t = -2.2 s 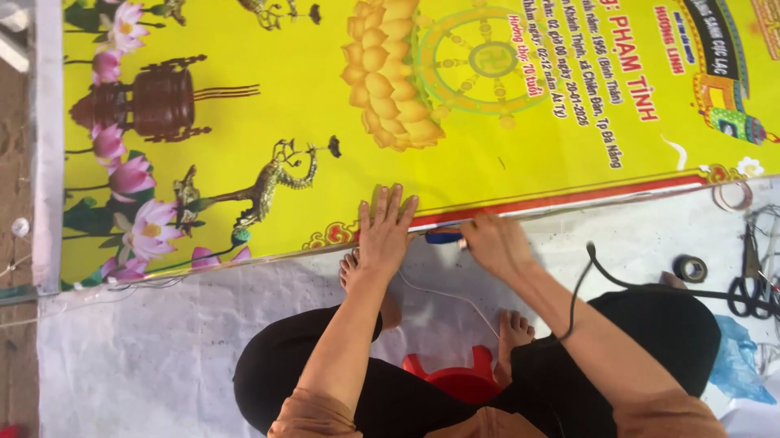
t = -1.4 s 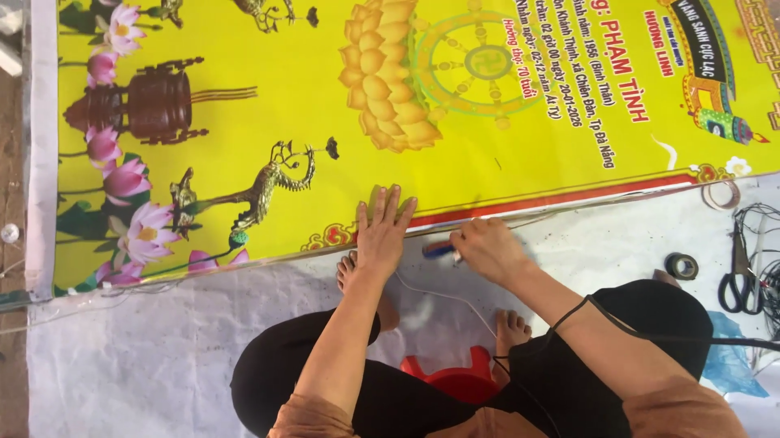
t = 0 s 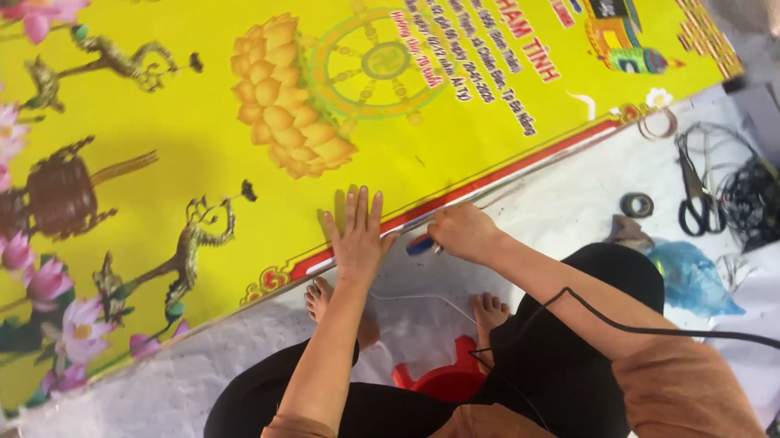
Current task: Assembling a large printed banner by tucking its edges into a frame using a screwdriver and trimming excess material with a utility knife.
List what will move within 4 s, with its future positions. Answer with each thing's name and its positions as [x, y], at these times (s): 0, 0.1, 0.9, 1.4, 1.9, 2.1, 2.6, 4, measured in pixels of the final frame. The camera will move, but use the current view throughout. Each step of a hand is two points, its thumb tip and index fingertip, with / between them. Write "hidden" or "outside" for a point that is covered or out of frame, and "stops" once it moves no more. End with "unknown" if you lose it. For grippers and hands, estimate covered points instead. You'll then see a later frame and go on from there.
blue and orange screwdriver: [453, 225] [457, 221] [466, 219] [409, 229] [391, 238] [389, 240] [370, 249] [333, 273]
small metal-topped lighter: [436, 248] [438, 245] [445, 241] [398, 250] [380, 259] [376, 261] [361, 271] [330, 306]
left hand: [395, 232]/[378, 195] [397, 234]/[379, 197] [406, 233]/[387, 192] [327, 267]/[299, 227] [327, 259]/[301, 223] [326, 261]/[303, 224] [307, 276]/[290, 231] [281, 279]/[248, 229]
right hand: [442, 229]/[442, 231] [446, 221]/[444, 222] [452, 223]/[450, 223] [405, 229]/[405, 231] [386, 241]/[389, 242] [384, 242]/[385, 243] [364, 249]/[366, 249] [327, 284]/[298, 288]

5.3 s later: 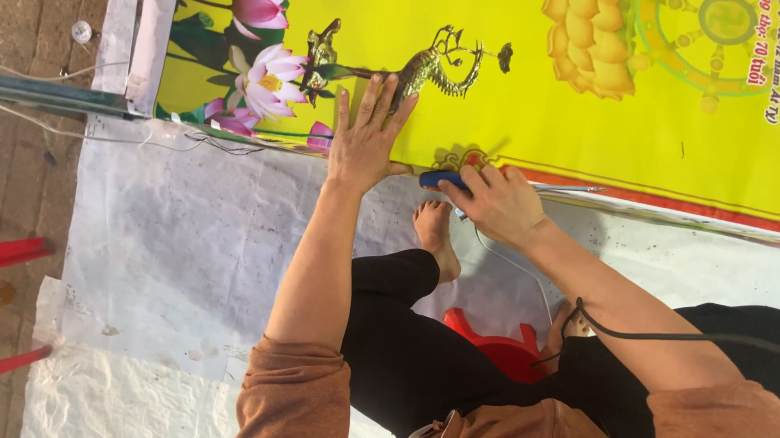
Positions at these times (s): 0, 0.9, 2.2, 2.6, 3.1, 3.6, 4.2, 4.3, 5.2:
blue and orange screwdriver: [487, 184] [442, 191] [391, 188] [412, 168] [414, 170] [430, 193] [484, 189] [481, 176] [559, 140]
small metal-topped lighter: [461, 213] [444, 204] [403, 204] [398, 192] [399, 196] [421, 219] [468, 211] [494, 198] [549, 188]
left hand: [408, 171]/[410, 95] [405, 170]/[410, 96] [332, 119]/[286, 73] [341, 146]/[305, 55] [344, 150]/[305, 57] [345, 151]/[305, 56] [347, 148]/[306, 55] [375, 153]/[344, 65] [466, 187]/[494, 160]
right hand: [466, 194]/[446, 177] [443, 197]/[429, 166] [397, 201]/[387, 166] [409, 172]/[389, 155] [405, 168]/[391, 156] [423, 193]/[409, 182] [481, 192]/[456, 175] [492, 178]/[479, 156] [550, 180]/[539, 152]

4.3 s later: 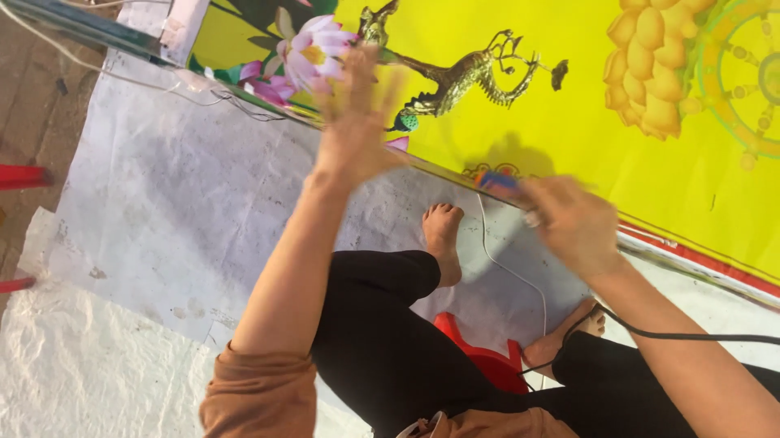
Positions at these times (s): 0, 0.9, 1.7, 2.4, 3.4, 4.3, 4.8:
blue and orange screwdriver: [530, 197] [606, 168] [603, 167] [603, 167] [648, 166] outside [734, 367]
small metal-topped lighter: [533, 219] [584, 215] [548, 230] [555, 238] [655, 290] [687, 302] [677, 305]
left hand: [411, 159]/[395, 67] [498, 203]/[531, 180] [507, 217]/[533, 176] [513, 221]/[522, 175] [534, 194]/[545, 162] [596, 205]/[611, 189] [630, 267]/[652, 258]
right hand: [531, 198]/[523, 175] [585, 207]/[579, 177] [545, 212]/[560, 216] [550, 220]/[553, 208] [650, 271]/[654, 262] [683, 285]/[685, 269] [634, 350]/[647, 353]

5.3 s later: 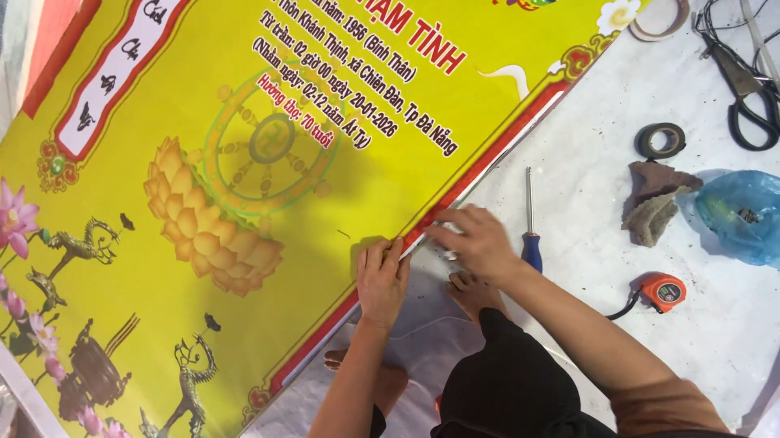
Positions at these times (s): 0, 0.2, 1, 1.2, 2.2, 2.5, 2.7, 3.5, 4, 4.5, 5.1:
small metal-topped lighter: [448, 253] [433, 244] [433, 239] [443, 237] [430, 245] [453, 238] [445, 249] [464, 219] [477, 201] [456, 218] [432, 238]
left hand: [408, 254]/[401, 238] [406, 253]/[402, 237] [404, 251]/[398, 234] [404, 252]/[399, 235] [404, 249]/[396, 236] [398, 257]/[403, 239] [398, 257]/[407, 239] [406, 259]/[407, 232] [412, 253]/[404, 234] [417, 240]/[402, 233] [420, 235]/[400, 235]
right hand: [432, 237]/[430, 229] [413, 234]/[420, 227] [410, 240]/[420, 255] [424, 237]/[426, 242] [412, 248]/[413, 247] [431, 241]/[430, 234] [428, 231]/[422, 222] [466, 201]/[444, 189] [460, 187]/[455, 173] [434, 215]/[428, 201] [426, 222]/[413, 215]

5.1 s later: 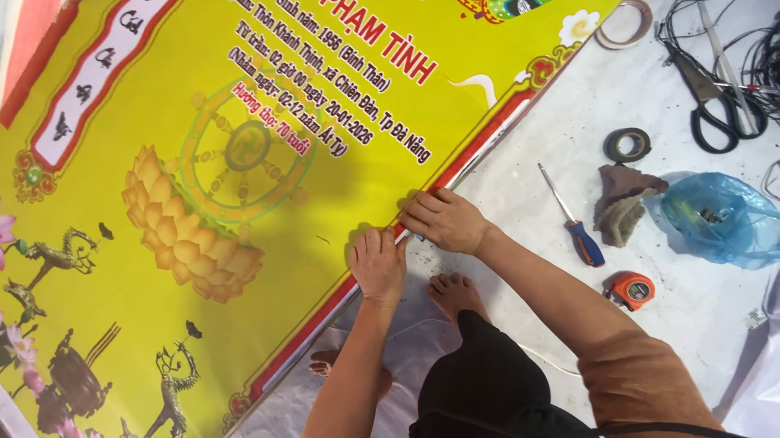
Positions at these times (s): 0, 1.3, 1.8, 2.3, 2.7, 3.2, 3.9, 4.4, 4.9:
small metal-topped lighter: [419, 236] hidden hidden [570, 174] [536, 147] [499, 118] [487, 133] [510, 118] [518, 87]
left hand: [409, 233]/[389, 233] [407, 233]/[388, 230] [410, 288]/[402, 254] [435, 283]/[429, 250] [481, 153]/[482, 129] [477, 133]/[472, 113] [468, 145]/[466, 111] [472, 145]/[467, 120] [474, 134]/[469, 112]
right hand: [413, 220]/[400, 214] [445, 151]/[444, 123] [538, 226]/[535, 207] [583, 173]/[581, 173] [508, 124]/[512, 118] [474, 121]/[479, 128] [466, 136]/[473, 141] [487, 112]/[491, 127] [501, 79]/[504, 105]

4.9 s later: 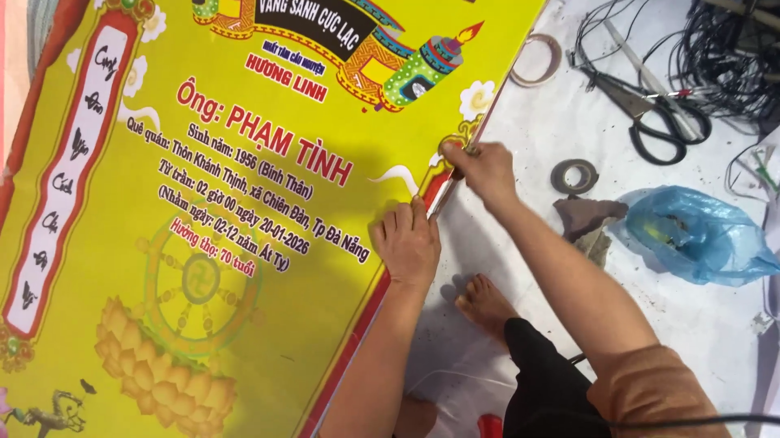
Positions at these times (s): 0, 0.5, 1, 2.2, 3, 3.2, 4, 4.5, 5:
small metal-topped lighter: [466, 152] [459, 205] hidden hidden [487, 136] [486, 131] [506, 118] hidden hidden
left hand: [431, 214]/[418, 198] [433, 214]/[420, 200] [433, 215]/[418, 201] [431, 221]/[419, 207] [428, 219]/[415, 207] [429, 219]/[416, 206] [432, 223]/[419, 206] [427, 223]/[416, 208] [407, 262]/[391, 247]
right hand: [446, 150]/[457, 171] [450, 192]/[438, 184] [444, 184]/[432, 177] [462, 162]/[453, 147] [462, 128]/[477, 148] [457, 124]/[472, 151] [485, 107]/[490, 134] [434, 191]/[430, 183] [432, 214]/[415, 212]

